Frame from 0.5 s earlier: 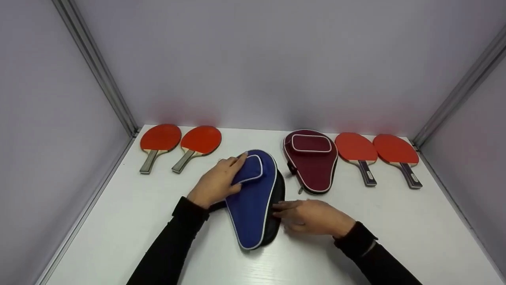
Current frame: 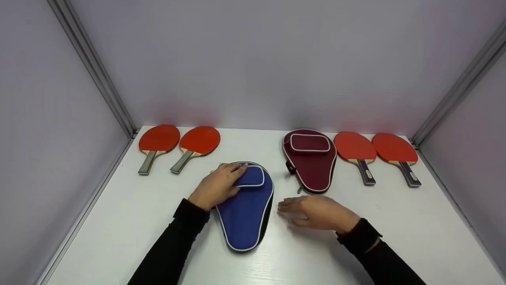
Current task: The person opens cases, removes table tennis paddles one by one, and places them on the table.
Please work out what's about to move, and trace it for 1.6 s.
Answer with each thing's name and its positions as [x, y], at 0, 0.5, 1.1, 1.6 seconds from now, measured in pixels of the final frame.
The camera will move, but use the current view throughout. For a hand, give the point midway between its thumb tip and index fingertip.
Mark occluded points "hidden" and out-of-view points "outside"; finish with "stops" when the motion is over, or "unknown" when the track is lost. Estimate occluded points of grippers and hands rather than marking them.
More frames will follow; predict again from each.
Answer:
blue paddle case: [243, 203] [243, 204] [243, 196] [246, 173]
left hand: [244, 176] [259, 205] [258, 225] [253, 202]

